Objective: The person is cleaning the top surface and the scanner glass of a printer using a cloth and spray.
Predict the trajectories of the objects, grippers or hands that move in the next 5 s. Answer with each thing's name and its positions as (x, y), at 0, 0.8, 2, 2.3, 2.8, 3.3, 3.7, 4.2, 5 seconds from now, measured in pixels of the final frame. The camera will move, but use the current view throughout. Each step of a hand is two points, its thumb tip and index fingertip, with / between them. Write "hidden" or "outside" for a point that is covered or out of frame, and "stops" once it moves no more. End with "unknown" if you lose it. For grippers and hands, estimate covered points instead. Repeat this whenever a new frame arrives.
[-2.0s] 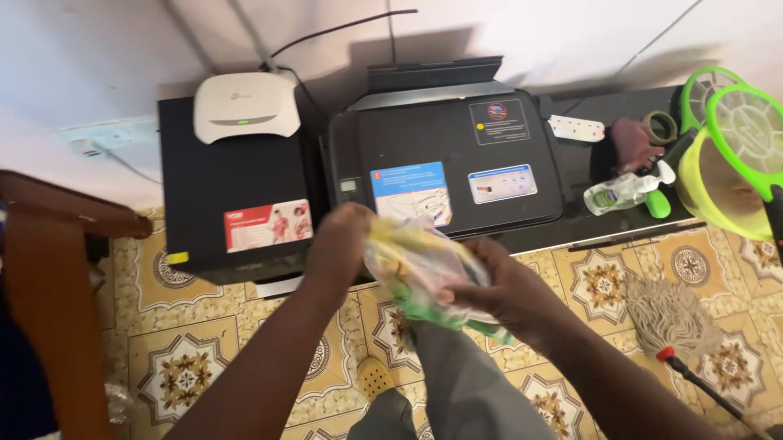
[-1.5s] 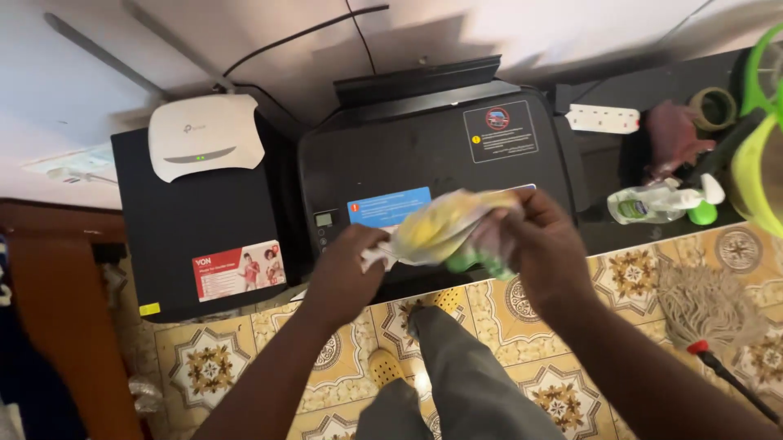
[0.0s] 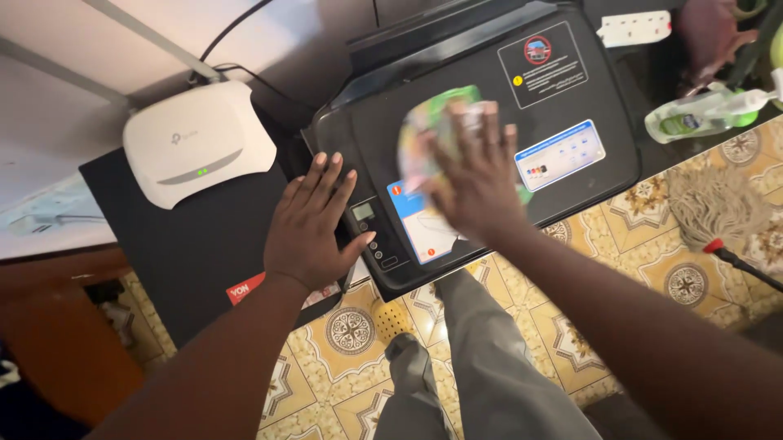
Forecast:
multicolored cloth with green trim: (443, 141) (455, 106) (486, 68) (428, 98) (522, 84) (540, 188) (579, 65) (441, 184) (393, 128)
left hand: (370, 234)/(350, 173) (369, 231)/(348, 170) (369, 235)/(351, 176) (367, 236)/(349, 178) (369, 238)/(353, 179) (370, 235)/(355, 175) (371, 239)/(355, 179) (366, 237)/(350, 179) (356, 228)/(319, 169)
right hand: (422, 185)/(429, 134) (433, 146)/(452, 87) (453, 87)/(451, 70) (411, 142)/(409, 91) (495, 99)/(510, 60) (512, 220)/(525, 178) (543, 74)/(568, 42) (437, 216)/(422, 200) (350, 158)/(360, 108)

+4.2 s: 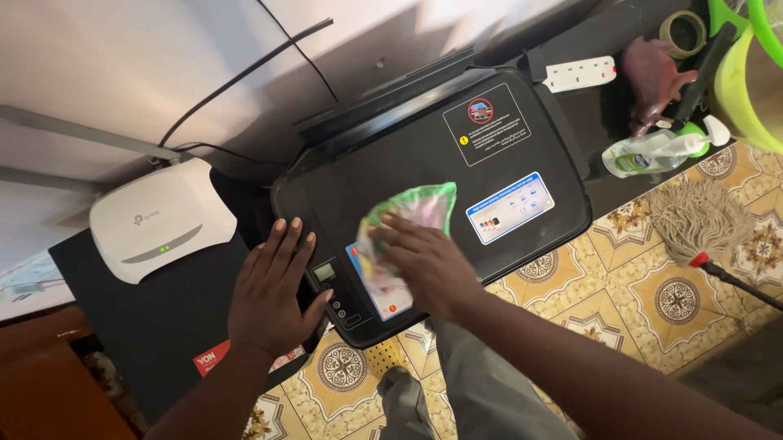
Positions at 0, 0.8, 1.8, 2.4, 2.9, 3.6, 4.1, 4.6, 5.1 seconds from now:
multicolored cloth with green trim: (404, 235) (353, 183) (330, 201) (368, 179) (335, 188) (501, 160) (366, 225) (504, 118) (353, 184)
left hand: (328, 290)/(310, 235) (318, 282)/(278, 227) (316, 283)/(273, 230) (328, 286)/(273, 231) (327, 285)/(275, 227) (329, 284)/(285, 229) (331, 285)/(286, 231) (333, 287)/(290, 234) (336, 289)/(297, 234)
right hand: (399, 267)/(386, 250) (312, 213)/(322, 165) (304, 248)/(288, 210) (336, 200)/(343, 164) (312, 237)/(298, 210) (462, 175)/(494, 132) (350, 258)/(341, 210) (469, 109)/(502, 86) (332, 214)/(349, 168)

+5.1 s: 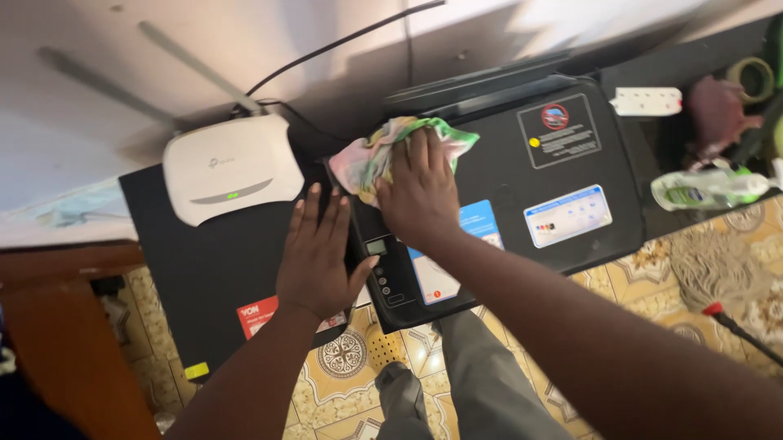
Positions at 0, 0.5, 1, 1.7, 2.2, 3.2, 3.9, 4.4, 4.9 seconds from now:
multicolored cloth with green trim: (401, 156) (554, 112) (407, 195) (605, 155) (628, 186) (574, 190) (740, 90) (640, 126) (637, 137)
clear spray bottle with green label: (707, 188) (707, 188) (707, 188) (707, 188) (707, 188) (754, 143) outside outside outside
left hand: (376, 256)/(343, 198) (377, 255)/(340, 196) (370, 248)/(365, 203) (372, 257)/(354, 205) (425, 232)/(408, 182) (583, 172)/(580, 146) outside/(778, 19) (658, 58)/(656, 73) (646, 42)/(653, 94)
right hand: (378, 183)/(399, 140) (528, 109)/(574, 85) (384, 238)/(393, 204) (598, 171)/(618, 167) (640, 183)/(643, 176) outside outside outside outside

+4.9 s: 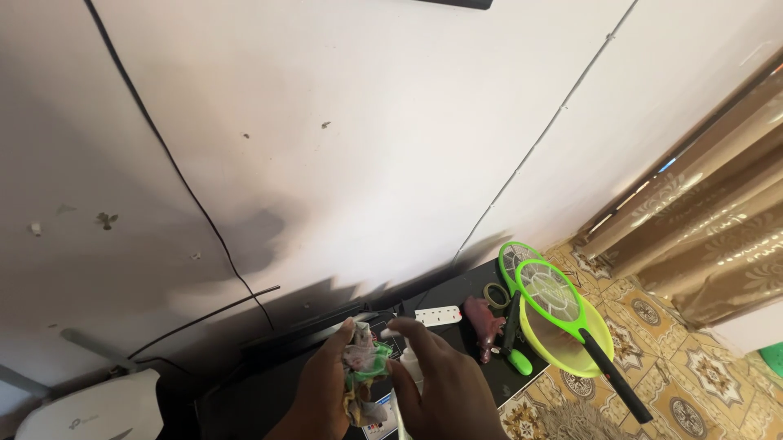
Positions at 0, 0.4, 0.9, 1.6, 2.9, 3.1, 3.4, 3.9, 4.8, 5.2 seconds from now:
multicolored cloth with green trim: (366, 373) (370, 367) (385, 376) (375, 404) (384, 378) (401, 375) (403, 378) (391, 372) (405, 319) (396, 313)
clear spray bottle with green label: (411, 389) (416, 384) (436, 405) (477, 401) (491, 357) stops
left hand: (348, 321)/(367, 344) (353, 321)/(374, 341) (371, 325)/(387, 340) (357, 356)/(376, 371) (356, 343)/(374, 344) (370, 346)/(392, 343) (381, 388)/(394, 390) (340, 437)/(325, 398) outside/(297, 395) outside/(292, 394)
right hand: (391, 364)/(393, 328) (398, 361)/(404, 322) (421, 381)/(430, 337) (472, 386)/(479, 369) (511, 357)/(519, 329) (511, 355)/(506, 347) (402, 387)/(401, 356) (392, 371)/(403, 352) (405, 336)/(400, 310) (398, 326)/(393, 302)

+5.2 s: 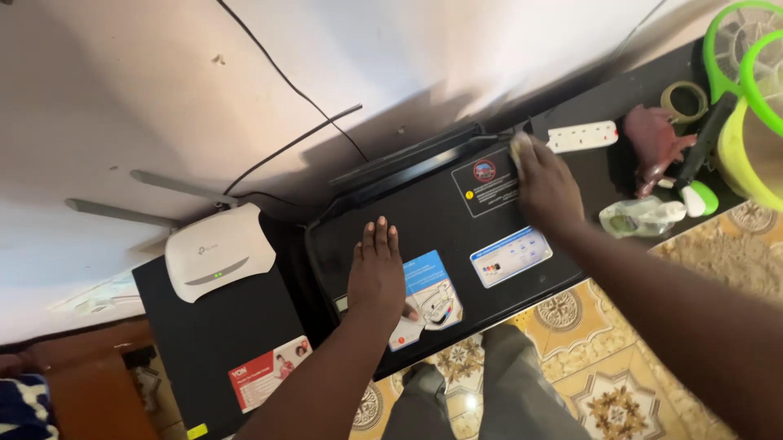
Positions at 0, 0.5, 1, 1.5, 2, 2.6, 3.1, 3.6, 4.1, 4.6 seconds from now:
multicolored cloth with green trim: (524, 152) (543, 187) (560, 213) (545, 184) (524, 157) (579, 255) (552, 198) (483, 144) (445, 180) (419, 211)
left hand: (405, 308)/(388, 227) (411, 326)/(389, 230) (405, 323)/(388, 231) (404, 316)/(388, 230) (403, 323)/(387, 231) (407, 317)/(386, 224) (405, 317)/(387, 225) (407, 321)/(386, 229) (413, 323)/(385, 233) (367, 335)/(318, 269)
right hand: (524, 169)/(521, 136) (547, 205)/(541, 176) (562, 233)/(560, 205) (548, 202)/(542, 171) (526, 171)/(522, 143) (582, 273)/(578, 240) (557, 213)/(556, 187) (477, 174)/(472, 143) (440, 198)/(440, 171) (430, 234)/(419, 204)

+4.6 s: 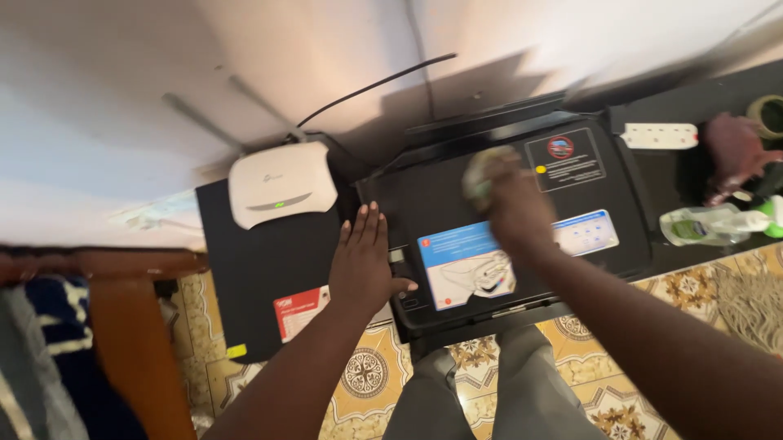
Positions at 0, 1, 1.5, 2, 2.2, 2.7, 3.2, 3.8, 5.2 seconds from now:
multicolored cloth with green trim: (489, 176) (389, 232) (378, 218) (367, 203) (381, 250) (472, 303) (526, 272) (625, 231) (526, 315)
left hand: (416, 288)/(378, 214) (382, 314)/(367, 218) (377, 317)/(364, 250) (375, 319)/(367, 228) (374, 317)/(366, 230) (387, 273)/(375, 214) (458, 317)/(463, 224) (458, 327)/(455, 226) (489, 332)/(491, 253)
right hand: (497, 201)/(490, 170) (401, 259)/(380, 224) (379, 244)/(361, 222) (372, 219)/(362, 187) (391, 274)/(376, 240) (502, 327)/(460, 299) (508, 300)/(510, 266) (609, 237)/(625, 209) (538, 297)/(531, 297)

